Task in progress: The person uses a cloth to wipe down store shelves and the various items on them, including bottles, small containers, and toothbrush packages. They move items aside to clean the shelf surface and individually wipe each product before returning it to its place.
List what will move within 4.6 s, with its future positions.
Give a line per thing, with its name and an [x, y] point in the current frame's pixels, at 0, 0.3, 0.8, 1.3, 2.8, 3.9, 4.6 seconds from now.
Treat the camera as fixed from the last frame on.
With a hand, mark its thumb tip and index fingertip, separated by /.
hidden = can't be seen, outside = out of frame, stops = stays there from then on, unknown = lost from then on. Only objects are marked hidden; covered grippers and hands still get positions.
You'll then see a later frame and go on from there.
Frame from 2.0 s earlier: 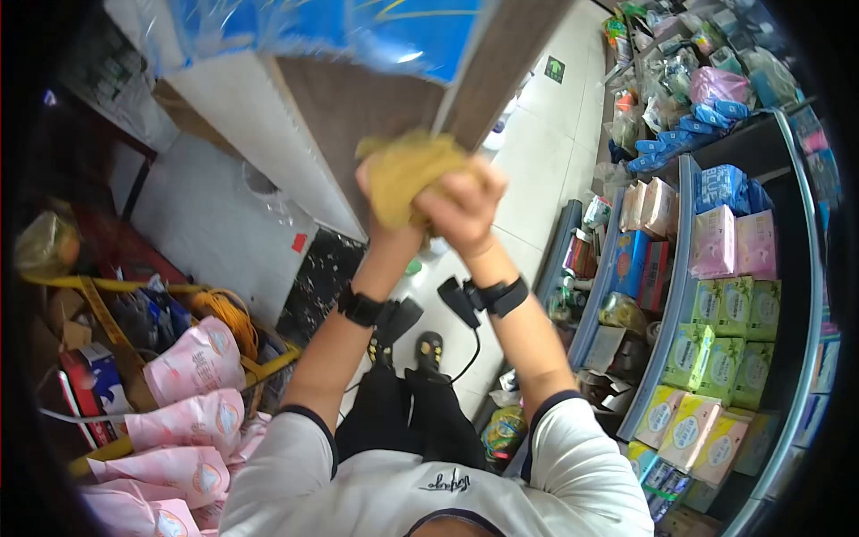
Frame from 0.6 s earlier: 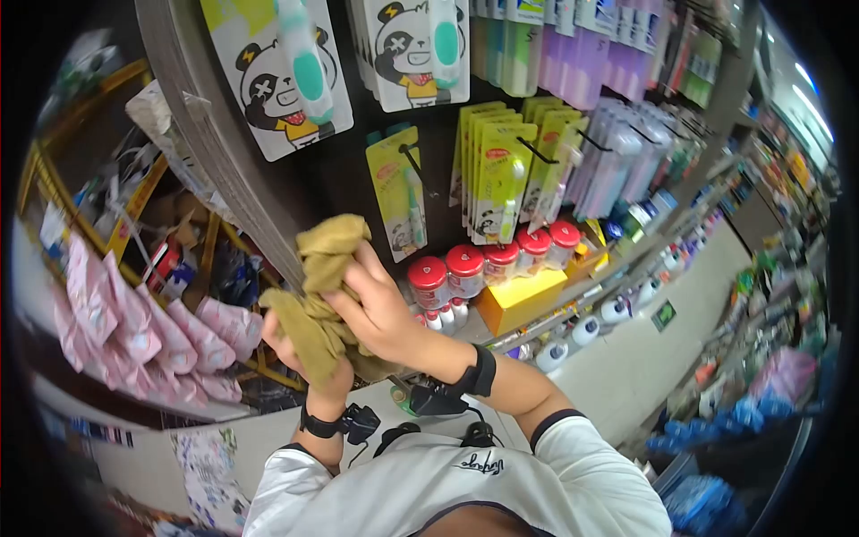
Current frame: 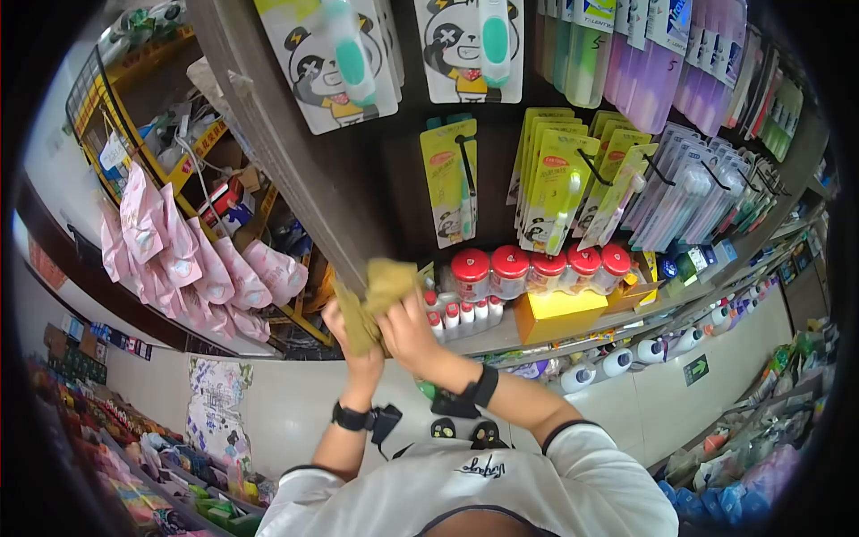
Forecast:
olive cleaning cloth: [356, 320] [325, 288] [378, 337] [371, 335] [527, 181] [533, 227] [516, 297]
olive cleaning cloth: [391, 283] [365, 233] [405, 308] [403, 303] [584, 212] [582, 237] [538, 307]
yellow pack with lime toothbrush: [554, 192] [554, 192] [554, 192] [554, 192] [548, 146] [540, 165] [542, 186]
left hand: [373, 317]/[357, 298] [349, 284]/[328, 257] [389, 334]/[378, 319] [386, 328]/[374, 311] [543, 177]/[532, 161] [539, 191]/[532, 172] [524, 294]/[521, 274]
right hand: [378, 314]/[377, 293] [353, 269]/[354, 247] [396, 333]/[397, 318] [394, 330]/[397, 320] [578, 195]/[589, 174] [583, 198]/[579, 187] [543, 297]/[544, 287]

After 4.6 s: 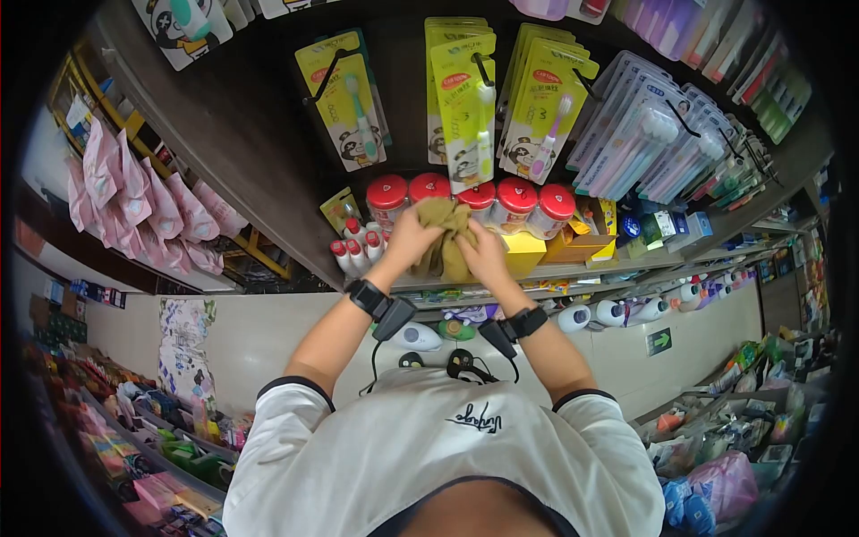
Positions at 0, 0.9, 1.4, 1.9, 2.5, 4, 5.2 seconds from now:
olive cleaning cloth: [431, 228] [431, 124] [431, 158] [426, 181] [424, 194] [549, 109] [534, 128]
olive cleaning cloth: [458, 242] [483, 154] [483, 163] [479, 178] [465, 244] [573, 182] [582, 191]
yellow pack with lime toothbrush: [468, 110] [465, 63] [466, 87] [462, 100] [461, 113] stops
yellow pack with pink toothbrush: [545, 115] [545, 115] [545, 115] [545, 115] [545, 115] [567, 84] [557, 121]
left hand: [440, 226]/[440, 204] [449, 95]/[441, 77] [451, 139]/[445, 125] [441, 175]/[439, 159] [427, 184]/[431, 168] [551, 118]/[528, 81] [555, 141]/[544, 116]
right hand: [462, 231]/[466, 221] [474, 98]/[494, 86] [477, 115]/[494, 98] [505, 111]/[496, 104] [465, 212]/[470, 205] [575, 115]/[586, 102] [575, 114]/[575, 107]

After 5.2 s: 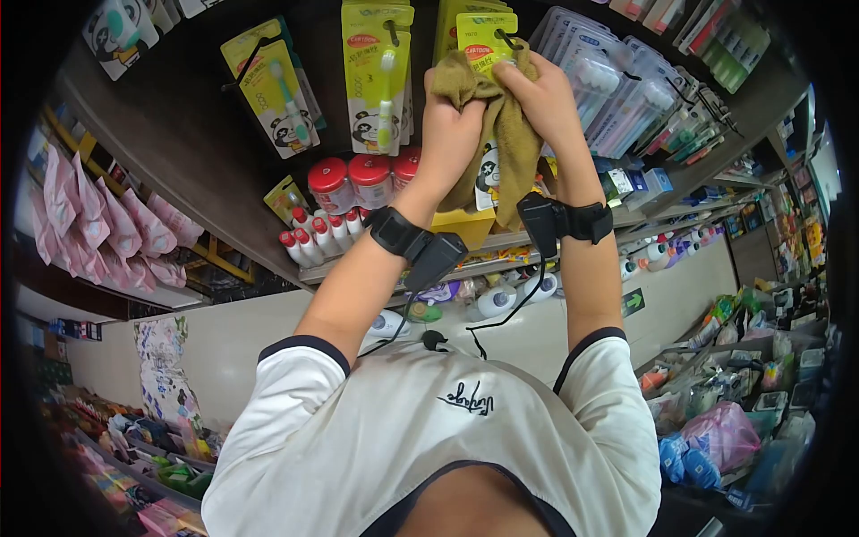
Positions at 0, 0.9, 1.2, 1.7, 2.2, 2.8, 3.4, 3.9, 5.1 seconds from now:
olive cleaning cloth: [459, 87] [457, 67] [458, 123] [448, 195] [283, 205] [282, 125] [289, 157] [350, 172] [345, 186]
olive cleaning cloth: [517, 145] [507, 148] [505, 157] [499, 153] [491, 170] [446, 239] [458, 258] [392, 171] [395, 189]
yellow pack with pink toothbrush: [487, 81] [487, 80] [482, 77] [475, 90] [450, 92] stops
yellow pack with teal toothbrush: [272, 90] [272, 90] [272, 90] [272, 90] [272, 90] [290, 81] [293, 114] stops
left hand: [482, 98]/[469, 75] [476, 74]/[460, 51] [481, 129]/[466, 101] [467, 203]/[459, 169] [291, 199]/[263, 178] [264, 83]/[257, 66] [279, 142]/[268, 122] [339, 184]/[344, 159] [329, 191]/[343, 168]
right hand: [500, 67]/[502, 64] [495, 70]/[500, 69] [494, 68]/[497, 66] [493, 66]/[495, 69] [480, 123]/[505, 107] [436, 215]/[455, 196] [451, 229]/[459, 219] [389, 189]/[392, 172] [405, 214]/[398, 200]

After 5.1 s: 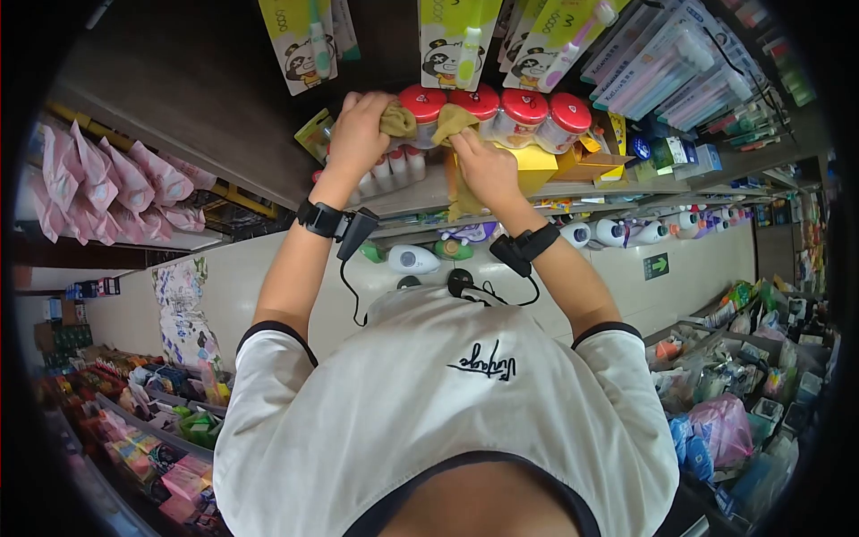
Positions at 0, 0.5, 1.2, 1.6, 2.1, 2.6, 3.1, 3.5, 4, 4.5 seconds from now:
olive cleaning cloth: [397, 122] [398, 122] [395, 124] [396, 124] [396, 125] [393, 126] [468, 176] [411, 210] [413, 212] [394, 210]
olive cleaning cloth: [454, 128] [462, 163] [500, 163] [468, 187] [505, 176] [543, 195] [517, 222] [551, 211] [550, 202] [425, 198]
left hand: [377, 127]/[395, 101] [380, 125]/[398, 103] [377, 126]/[396, 101] [379, 130]/[397, 101] [378, 130]/[398, 102] [381, 128]/[397, 101] [456, 175]/[482, 162] [409, 218]/[417, 194] [409, 227]/[418, 218] [384, 226]/[393, 210]
right hand: [464, 157]/[457, 140] [477, 173]/[472, 158] [499, 185]/[497, 161] [473, 190]/[471, 168] [486, 193]/[488, 174] [543, 205]/[545, 177] [540, 195]/[530, 170] [518, 215]/[514, 200] [535, 221]/[532, 213] [442, 217]/[427, 208]

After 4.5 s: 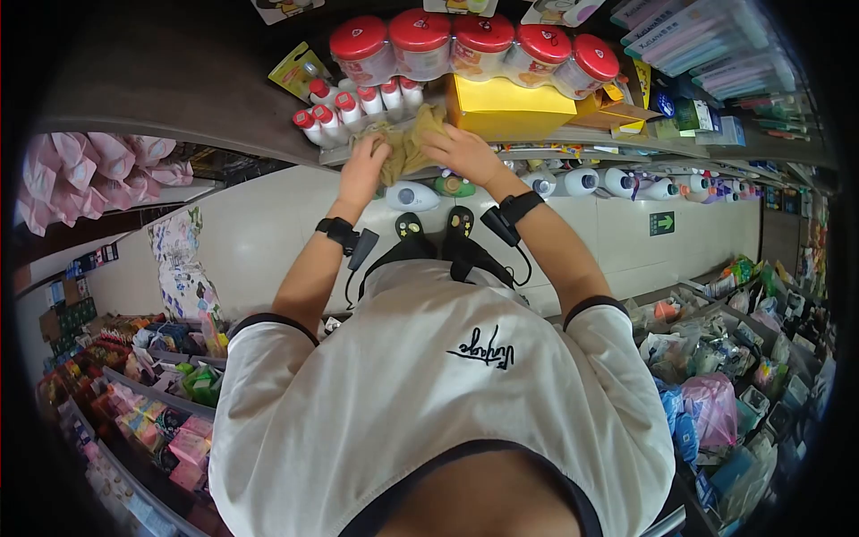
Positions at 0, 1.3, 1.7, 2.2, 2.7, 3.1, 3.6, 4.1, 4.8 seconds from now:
olive cleaning cloth: [388, 150] [371, 211] [345, 166] [385, 225] [393, 226] [382, 204] [407, 234] [357, 222] [334, 231]
olive cleaning cloth: [423, 137] [423, 180] [405, 120] [433, 104] [442, 130] [425, 140] [403, 143] [372, 157] [350, 101]
white lotion bottle with red cap: [350, 111] [365, 163] [350, 166] [384, 184] [389, 175] [425, 176] [402, 167] [346, 97] [340, 112]
left hand: [377, 168]/[387, 150] [308, 167]/[352, 153] [367, 181]/[370, 144] [365, 194]/[366, 160] [344, 177]/[381, 152] [388, 187]/[379, 161] [386, 200]/[404, 186] [336, 199]/[357, 194] [328, 210]/[343, 206]
right hand: [442, 159]/[425, 148] [396, 130]/[384, 103] [375, 180]/[366, 156] [409, 152]/[414, 138] [416, 153]/[419, 108] [410, 201]/[412, 171] [390, 183]/[410, 153] [336, 113]/[362, 77] [342, 123]/[359, 93]

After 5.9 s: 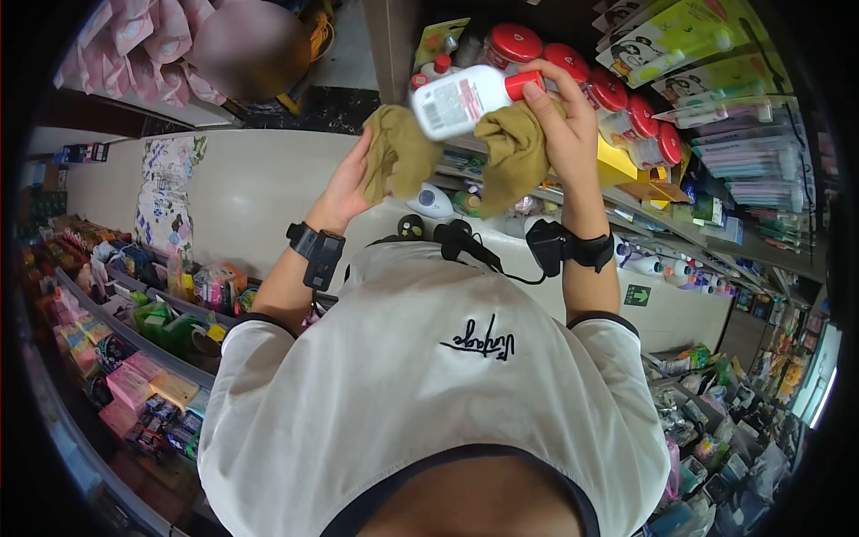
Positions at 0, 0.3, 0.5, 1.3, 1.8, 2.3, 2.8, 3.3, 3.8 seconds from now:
olive cleaning cloth: [397, 152] [460, 237] [503, 205] [513, 248] [491, 179] [482, 191] [507, 203] [519, 262] [511, 248]
olive cleaning cloth: [513, 152] [526, 191] [598, 153] [554, 185] [577, 160] [555, 193] [572, 214] [593, 177] [573, 134]
white lotion bottle with red cap: [463, 102] [461, 169] [477, 151] [495, 215] [510, 188] [508, 199] [532, 215] [524, 213] [539, 192]
left hand: [365, 130]/[402, 127] [429, 127]/[482, 139] [458, 122]/[495, 125] [496, 177]/[514, 169] [529, 218]/[510, 149] [522, 236]/[505, 157] [529, 235]/[524, 155] [524, 197]/[520, 174] [530, 205]/[523, 173]
right hand: [523, 87]/[523, 69] [527, 121]/[509, 104] [623, 116]/[632, 103] [558, 189]/[568, 174] [584, 172]/[595, 159] [572, 191]/[576, 183] [579, 182]/[578, 161] [584, 162]/[581, 147] [597, 123]/[578, 115]

